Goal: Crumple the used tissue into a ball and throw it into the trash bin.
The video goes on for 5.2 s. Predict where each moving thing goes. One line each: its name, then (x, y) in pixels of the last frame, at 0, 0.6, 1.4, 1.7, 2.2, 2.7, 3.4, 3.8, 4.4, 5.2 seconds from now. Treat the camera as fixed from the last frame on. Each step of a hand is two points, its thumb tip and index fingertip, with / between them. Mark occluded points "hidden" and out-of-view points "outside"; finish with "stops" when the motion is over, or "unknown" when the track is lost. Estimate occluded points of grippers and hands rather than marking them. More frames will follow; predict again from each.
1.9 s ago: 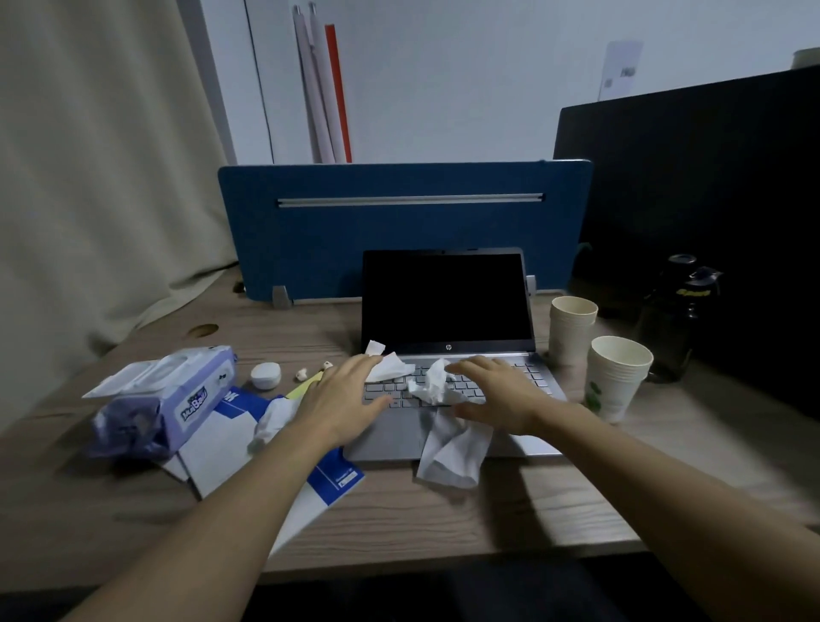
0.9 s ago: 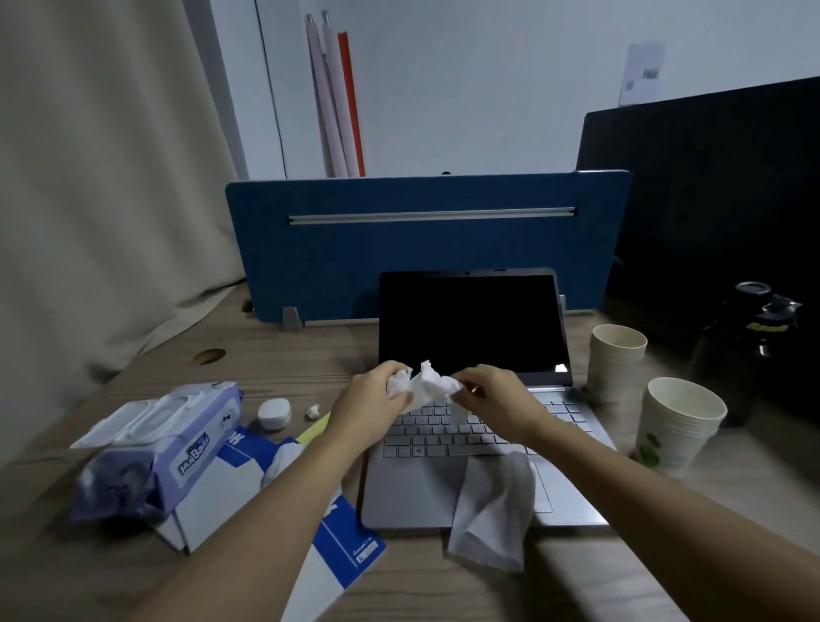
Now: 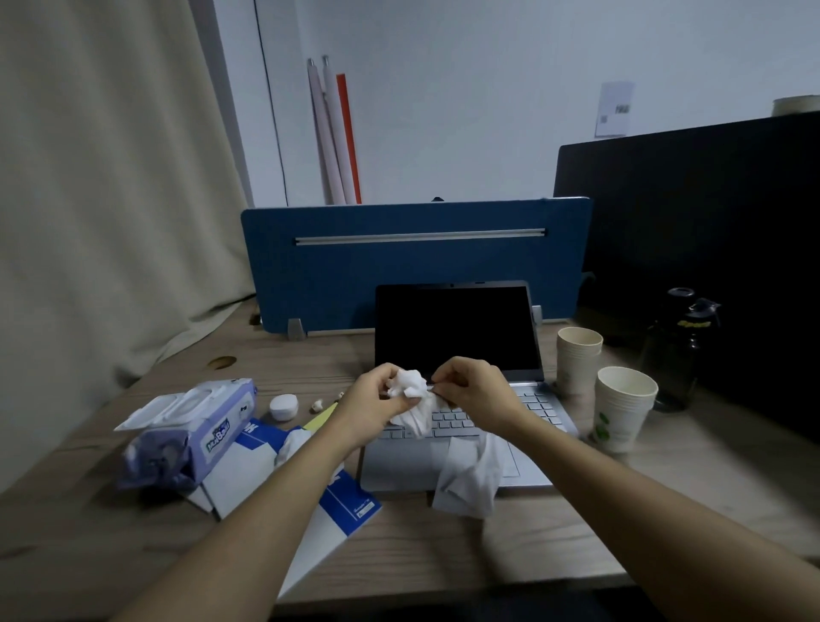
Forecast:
crumpled white tissues: (413, 399) (385, 419) (417, 424) (404, 423) (356, 429) (250, 465) (288, 458) (354, 458) (537, 509) outside
left hand: (420, 392)/(415, 385) (389, 409)/(383, 397) (387, 407)/(403, 395) (415, 417)/(406, 390) (368, 433)/(364, 403) (238, 459)/(227, 435) (277, 462)/(267, 432) (357, 442)/(353, 415) (515, 481)/(514, 450) outside
right hand: (439, 386)/(437, 383) (489, 477)/(470, 436) (466, 421)/(450, 426) (436, 417)/(424, 409) (409, 416)/(395, 396) (312, 457)/(308, 440) (327, 444)/(314, 460) (365, 444)/(388, 433) (531, 491)/(531, 482) outside

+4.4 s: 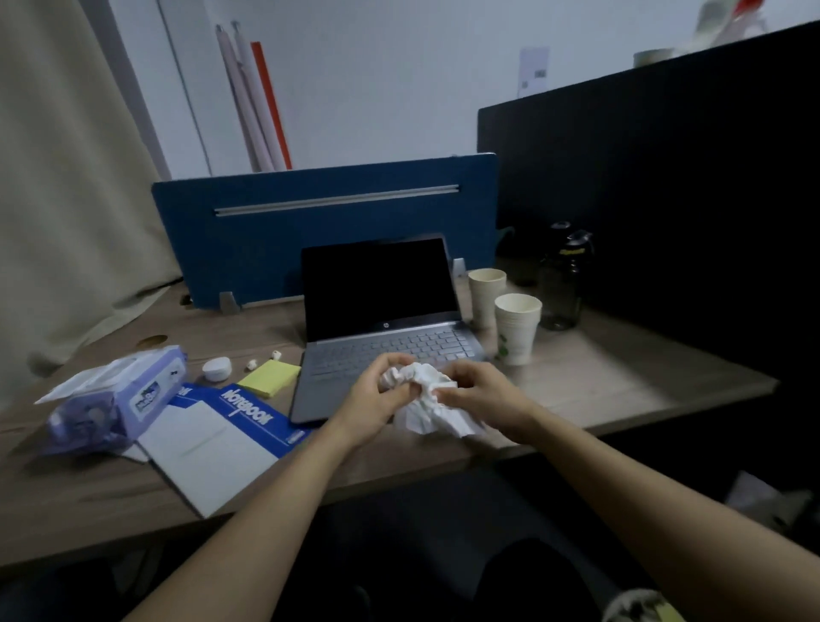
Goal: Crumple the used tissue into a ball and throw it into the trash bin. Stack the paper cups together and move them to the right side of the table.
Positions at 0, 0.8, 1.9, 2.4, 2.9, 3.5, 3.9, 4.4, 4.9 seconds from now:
crumpled white tissues: (427, 398) (718, 606) outside outside outside outside hidden hidden hidden
paper cup stack with green print: (516, 327) (516, 327) (516, 327) (516, 327) (516, 327) (516, 327) (516, 327) (514, 327) (505, 264)
left hand: (418, 387)/(418, 365) (683, 582)/(695, 565) (628, 617)/outside (630, 586)/(639, 583) (580, 532)/(592, 515) (439, 440)/(444, 429) (437, 397)/(439, 383) (492, 329)/(481, 305) (486, 260)/(498, 238)
right hand: (433, 394)/(435, 389) (714, 592)/(720, 599) outside outside/(685, 620) (597, 533)/(603, 519) (517, 425)/(525, 412) (508, 380)/(520, 368) (516, 329)/(534, 302) (506, 260)/(522, 234)

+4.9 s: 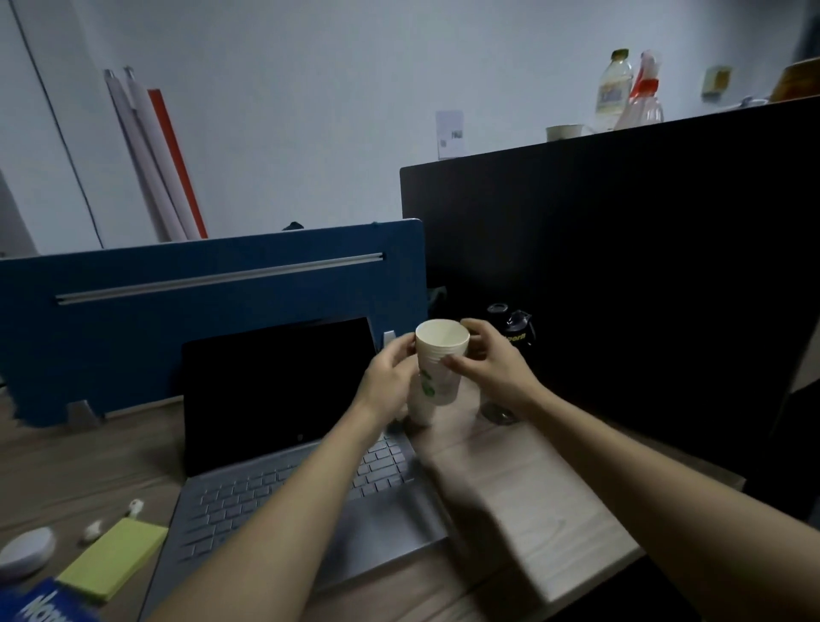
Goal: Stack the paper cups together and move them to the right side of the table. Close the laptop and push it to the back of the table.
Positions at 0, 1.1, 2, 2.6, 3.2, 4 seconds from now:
paper cup stack with green print: (441, 360) (424, 367) stops
silver HP laptop: (292, 448) (292, 448) (292, 448) (302, 447) (300, 442) (289, 488)
left hand: (418, 362)/(430, 336) (381, 355)/(385, 339) (148, 398)/(159, 377) (203, 359)/(206, 333) (232, 330)/(230, 318) (209, 418)/(217, 420)
right hand: (442, 358)/(458, 323) (424, 347)/(437, 321) (300, 364)/(306, 340) (323, 333)/(329, 317) (298, 322)/(311, 310) (305, 399)/(326, 396)

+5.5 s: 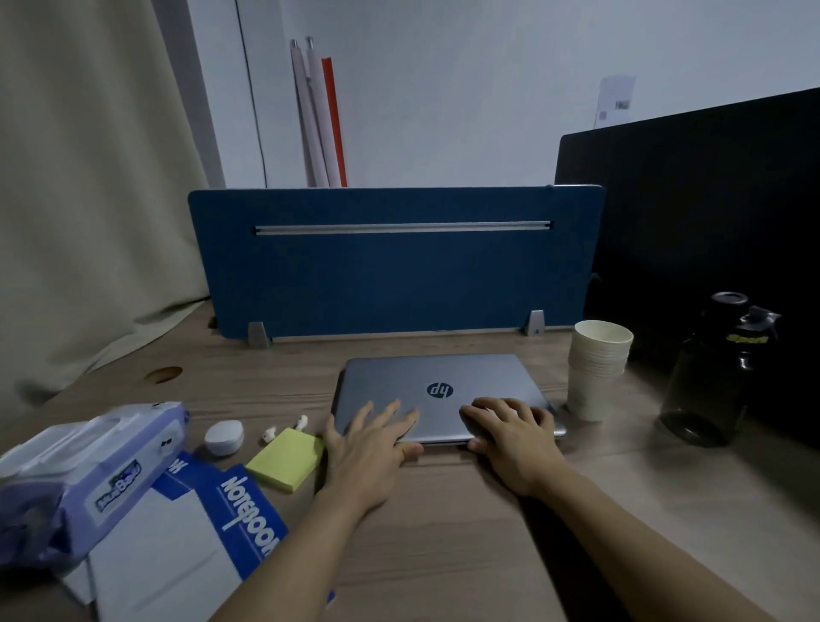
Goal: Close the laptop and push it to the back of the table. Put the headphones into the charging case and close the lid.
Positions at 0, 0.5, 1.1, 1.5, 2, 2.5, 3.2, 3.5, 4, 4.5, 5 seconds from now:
silver HP laptop: (441, 395) (436, 360) stops
white earbud charging case: (224, 437) (224, 437) (224, 437) (224, 437) (224, 437) (241, 431) (289, 432) (305, 438) (310, 435) (282, 443) (266, 441)
left hand: (418, 437)/(415, 401) (419, 388)/(410, 362) (416, 423)/(404, 388) (385, 511)/(376, 475) (281, 510)/(281, 464) (263, 432)/(245, 397) (302, 449)/(297, 413) (311, 466)/(310, 419) (305, 452)/(302, 410) (267, 420)/(282, 412) (247, 409)/(262, 413)
right hand: (469, 438)/(464, 404) (459, 392)/(451, 367) (442, 424)/(437, 396) (455, 511)/(445, 487) (381, 532)/(379, 506) (356, 442)/(354, 430) (326, 431)/(319, 422) (320, 430)/(317, 429) (327, 437)/(320, 429) (329, 438)/(324, 430) (310, 419)/(304, 401)

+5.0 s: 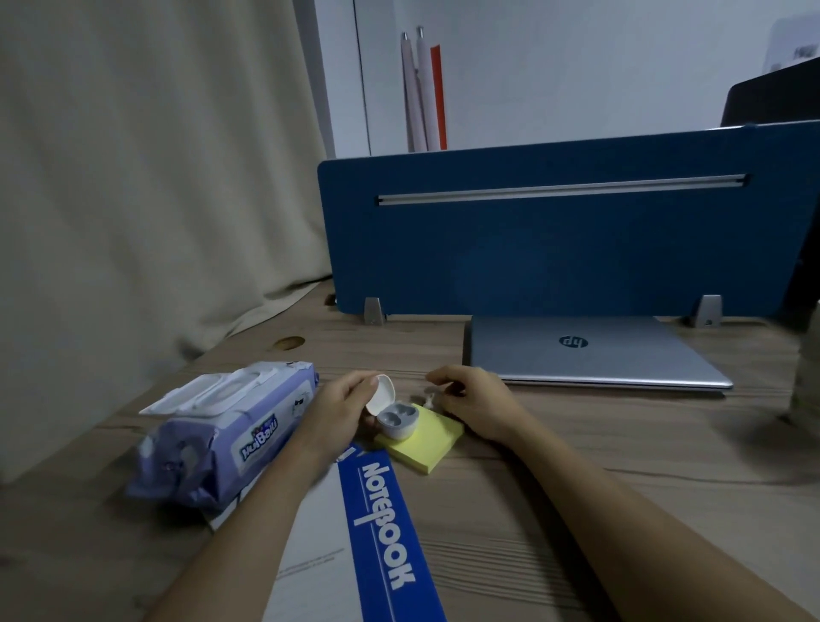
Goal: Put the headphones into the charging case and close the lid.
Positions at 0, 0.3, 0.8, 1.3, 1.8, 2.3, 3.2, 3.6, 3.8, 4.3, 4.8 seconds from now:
white earbud charging case: (393, 413) (392, 414) (395, 412) (399, 413) (372, 402) (361, 404) (370, 407) (371, 409) (375, 410) (395, 413) (397, 415)
white earbud: (429, 392) (436, 388) (398, 403) (394, 415) (365, 403) (355, 406) (365, 410) (366, 413) (369, 412) (390, 416) (397, 416)
white earbud: hidden hidden hidden hidden hidden hidden (408, 396) (404, 393) (410, 390) (428, 382) (412, 408)
left hand: (374, 377)/(388, 383) (372, 373)/(386, 381) (363, 364)/(386, 374) (372, 364)/(390, 380) (349, 363)/(356, 384) (340, 362)/(344, 388) (347, 368)/(354, 381) (347, 372)/(354, 386) (351, 372)/(357, 389) (370, 377)/(381, 384) (376, 379)/(386, 385)
right hand: (435, 396)/(427, 377) (435, 390)/(433, 380) (413, 405)/(403, 393) (434, 381)/(420, 375) (417, 388)/(413, 380) (390, 407)/(380, 399) (412, 389)/(410, 374) (398, 390)/(407, 390) (409, 381)/(410, 380) (437, 387)/(435, 386) (427, 406)/(414, 406)

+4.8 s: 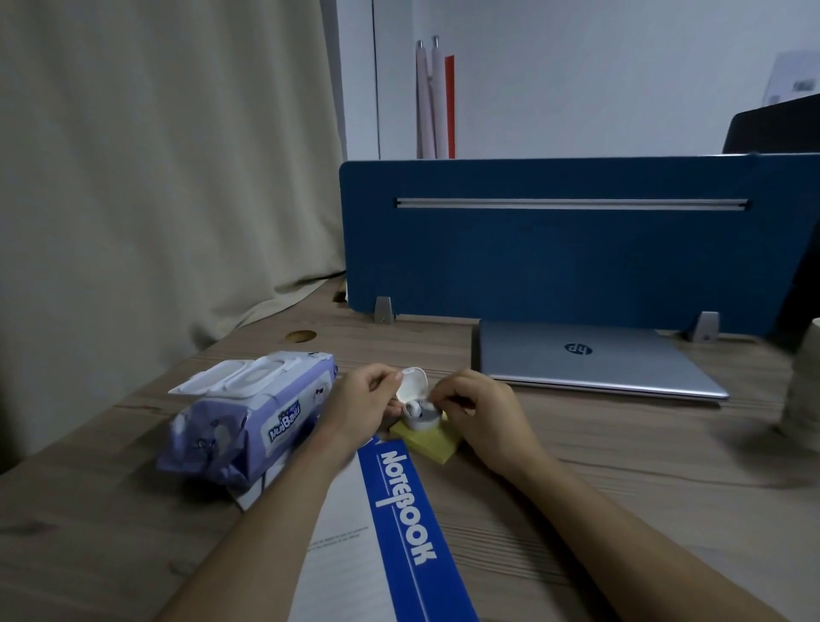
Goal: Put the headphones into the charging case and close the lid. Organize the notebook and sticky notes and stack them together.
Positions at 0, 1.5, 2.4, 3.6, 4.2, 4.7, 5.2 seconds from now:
white earbud charging case: (418, 407) (582, 420) (607, 429) (627, 433) stops
yellow sticky note pad: (430, 439) (442, 430) (540, 412) stops
blue and white notebook: (372, 531) (372, 531) (372, 531) (354, 612) (464, 518) (461, 523) (454, 527)
purple wet wipes pack: (251, 417) (251, 417) (251, 417) (267, 408) (270, 406) (276, 404) (278, 398)
left hand: (395, 372)/(403, 379) (423, 419)/(423, 407) (530, 423)/(526, 404) (265, 389)/(267, 367) (227, 383)/(168, 374) (282, 398)/(277, 371) (282, 424)/(278, 375)
right hand: (444, 401)/(432, 399) (568, 424)/(566, 398) (607, 386)/(610, 377) (367, 571)/(367, 477) (441, 441)/(443, 404) (460, 434)/(440, 419) (443, 456)/(441, 427)

